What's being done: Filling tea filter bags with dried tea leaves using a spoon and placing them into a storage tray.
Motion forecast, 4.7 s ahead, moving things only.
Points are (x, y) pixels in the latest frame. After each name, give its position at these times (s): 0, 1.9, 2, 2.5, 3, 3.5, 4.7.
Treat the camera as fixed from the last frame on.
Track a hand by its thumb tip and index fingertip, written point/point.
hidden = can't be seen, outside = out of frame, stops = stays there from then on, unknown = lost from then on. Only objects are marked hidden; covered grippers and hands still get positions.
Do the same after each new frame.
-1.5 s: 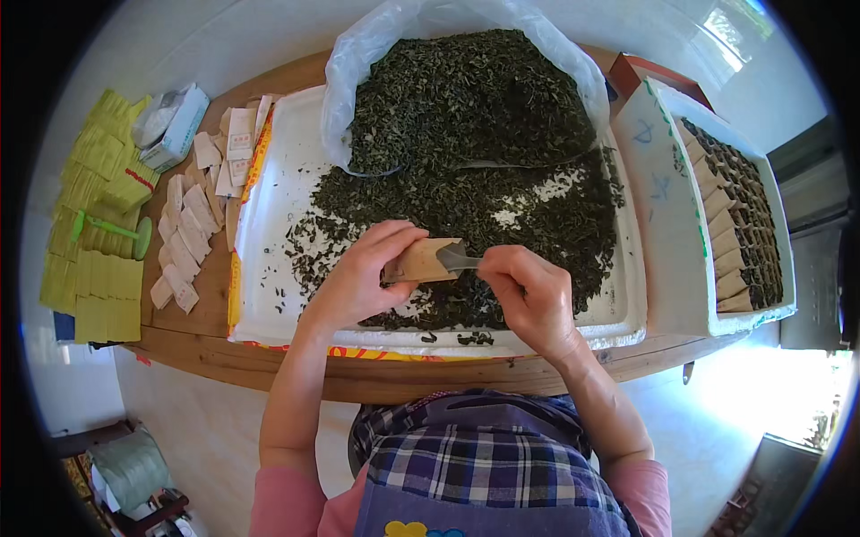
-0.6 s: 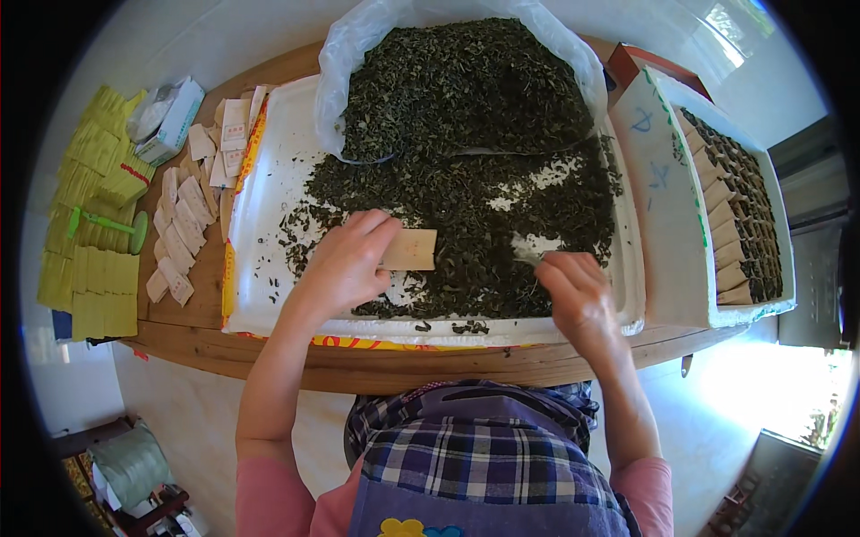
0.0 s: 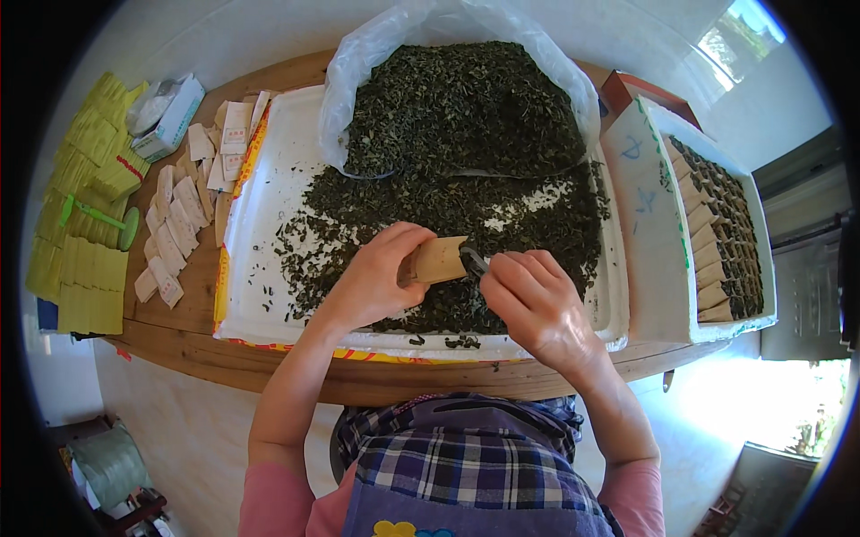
clear plastic spoon: (476, 262) (454, 227) (455, 224) (514, 197) (478, 207) (467, 182) (489, 231)
brown paper tea pouch: (435, 260) (427, 231) (426, 229) (364, 198) (406, 210) (425, 210) (415, 226)
left hand: (419, 288)/(432, 242) (413, 256)/(419, 213) (410, 254)/(417, 212) (343, 221)/(344, 192) (385, 232)/(389, 193) (422, 239)/(417, 194) (386, 245)/(398, 208)
right hand: (508, 294)/(491, 282) (496, 256)/(480, 246) (499, 253)/(482, 243) (540, 229)/(526, 216) (501, 218)/(496, 212) (515, 220)/(494, 209) (515, 237)/(509, 233)

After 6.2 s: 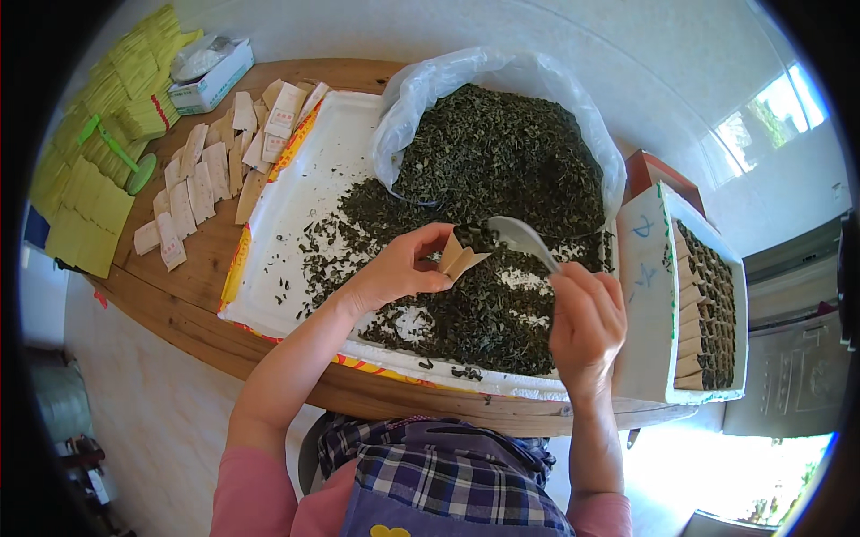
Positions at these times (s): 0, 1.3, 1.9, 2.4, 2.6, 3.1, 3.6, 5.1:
clear plastic spoon: (529, 240) hidden (534, 284) stops
brown paper tea pouch: (457, 259) (495, 246) (714, 259) (672, 289) (670, 286) (679, 294) (674, 293) hidden
left hand: (452, 285)/(459, 235) (502, 271)/(493, 227) (481, 268)/(482, 224) (479, 273)/(487, 249) (478, 275)/(485, 254) (489, 277)/(494, 256) (483, 280)/(488, 260) (491, 276)/(494, 253)
right hand: (565, 286)/(559, 280) (520, 246)/(528, 255) (731, 272)/(732, 269) (685, 291)/(686, 295) (685, 288)/(686, 289) (692, 287)/(692, 286) (685, 292)/(689, 289) (602, 301)/(601, 295)

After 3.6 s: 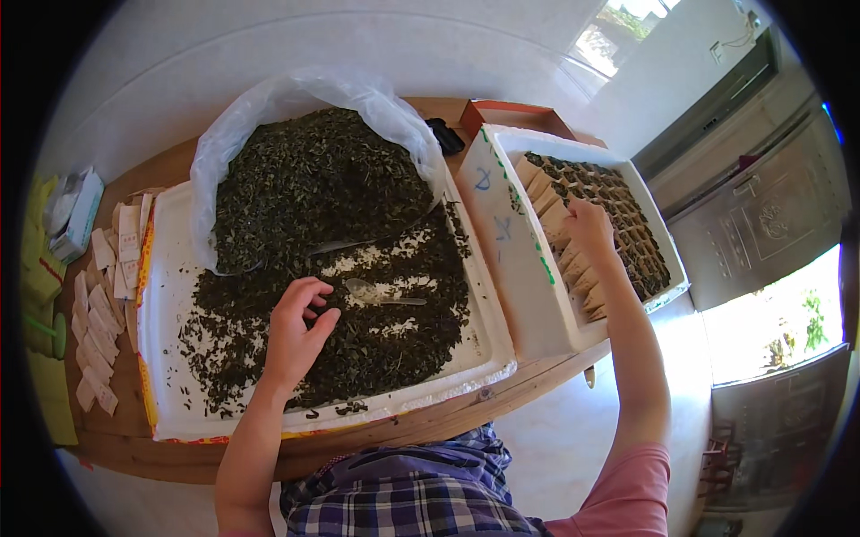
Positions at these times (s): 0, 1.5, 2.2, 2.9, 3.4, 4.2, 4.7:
clear plastic spoon: (379, 295) (379, 295) (407, 274) (369, 298) (331, 349) (413, 333) (403, 325)
brown paper tea pouch: (99, 391) (99, 391) (93, 400) (159, 346) (294, 354) (273, 355) (307, 347)
left hand: (332, 313)/(328, 293) (332, 308)/(325, 286) (108, 372)/(91, 385) (188, 379)/(156, 334) (301, 380)/(287, 319) (273, 376)/(263, 329) (292, 358)/(286, 315)
right hand: (569, 218)/(572, 213) (454, 281)/(450, 275) (443, 281)/(443, 276) (413, 299)/(409, 297) (368, 351)/(360, 349) (458, 332)/(453, 330) (371, 370)/(359, 346)

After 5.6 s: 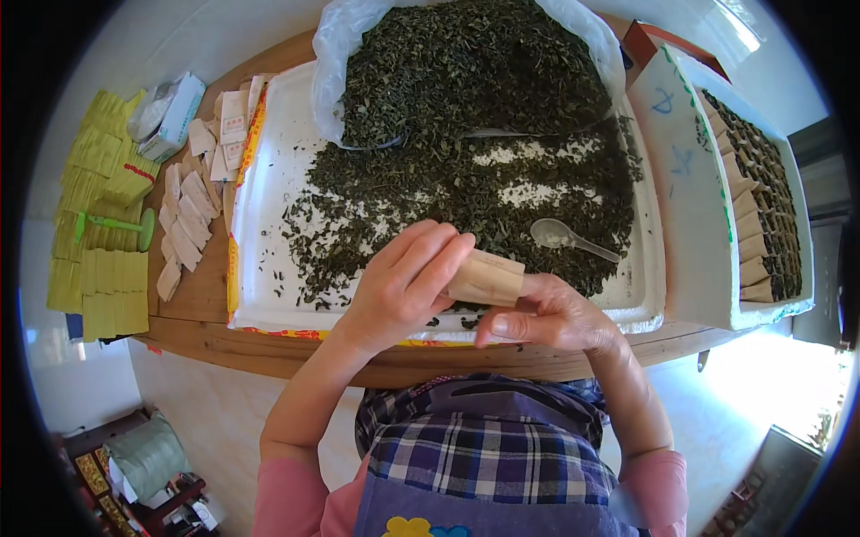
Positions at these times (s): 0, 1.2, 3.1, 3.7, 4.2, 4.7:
clear plastic spoon: (570, 239) (570, 239) (569, 234) (538, 231) (497, 220) (620, 258)
brown paper tea pouch: (484, 278) (489, 285) (398, 228) (431, 219) (457, 221) (404, 242)
left hand: (444, 284)/(470, 238) (457, 271)/(478, 238) (395, 257)/(389, 203) (413, 246)/(421, 196) (453, 257)/(454, 199) (395, 269)/(398, 219)
right hand: (492, 325)/(460, 292) (488, 306)/(458, 285) (601, 256)/(599, 235) (556, 243)/(552, 234) (525, 233)/(515, 218) (651, 263)/(647, 260)

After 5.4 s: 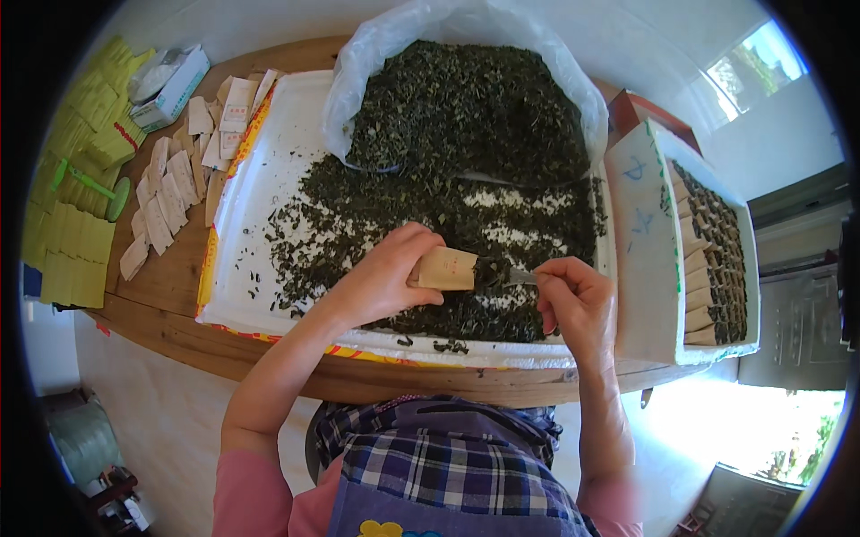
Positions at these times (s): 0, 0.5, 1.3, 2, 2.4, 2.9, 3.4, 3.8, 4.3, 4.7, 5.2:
clear plastic spoon: (516, 277) (470, 250) (523, 280) (500, 231) (492, 224) (518, 223) (489, 218) (474, 215) (531, 215) (505, 250) (516, 197)
brown paper tea pouch: (445, 268) (442, 260) (427, 250) (456, 248) (449, 236) (399, 198) (430, 216) (437, 223) (418, 221) (424, 229) (449, 231)
left hand: (437, 301)/(443, 249) (456, 301)/(451, 242) (404, 275)/(415, 226) (465, 288)/(458, 229) (454, 278)/(451, 223) (385, 226)/(383, 182) (426, 248)/(417, 199) (444, 260)/(434, 209) (420, 257)/(416, 205) (409, 256)/(416, 207) (458, 270)/(457, 215)
right hand: (541, 277)/(532, 277) (498, 284)/(481, 271) (547, 284)/(542, 280) (526, 257)/(518, 245) (523, 250)/(517, 240) (534, 236)/(531, 233) (505, 224)/(500, 222) (496, 238)/(493, 229) (553, 241)/(550, 231) (523, 253)/(517, 252) (554, 226)/(551, 217)

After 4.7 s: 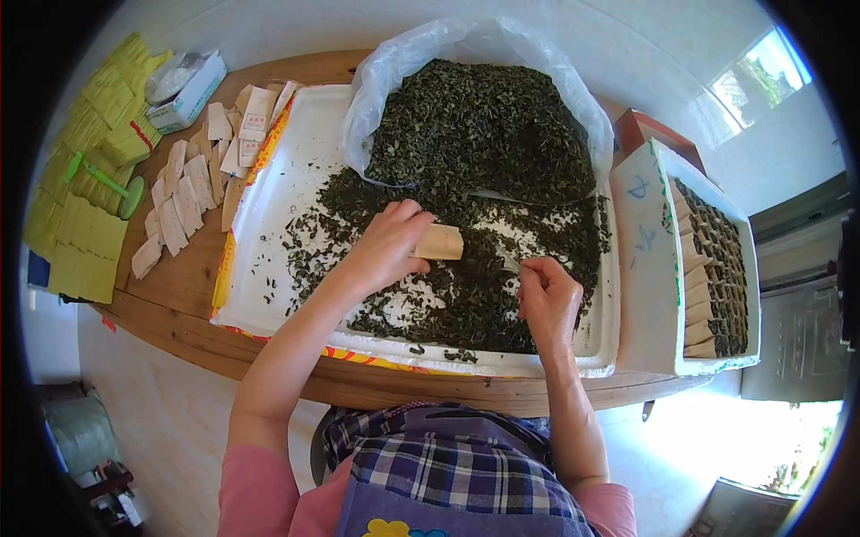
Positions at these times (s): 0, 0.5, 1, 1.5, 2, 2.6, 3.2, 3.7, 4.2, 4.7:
clear plastic spoon: (512, 264) (525, 214) (495, 220) (523, 207) (521, 263) (482, 258) (513, 227) hidden hidden hidden
brown paper tea pouch: (435, 243) (461, 246) (453, 234) (449, 234) (433, 228) (426, 232) (435, 245) (431, 225) (430, 233) (458, 224)
left hand: (420, 268)/(428, 222) (468, 282)/(468, 230) (463, 269)/(465, 224) (459, 268)/(455, 224) (452, 257)/(441, 214) (455, 246)/(427, 195) (459, 260)/(440, 202) (449, 257)/(452, 203) (450, 253)/(437, 200) (457, 264)/(441, 197)
right hand: (529, 268)/(524, 267) (560, 241)/(557, 233) (537, 250)/(528, 239) (559, 241)/(551, 230) (547, 276)/(542, 271) (513, 273)/(506, 267) (550, 253)/(544, 243) (513, 238)/(508, 224) (448, 237)/(451, 233) (490, 226)/(500, 234)

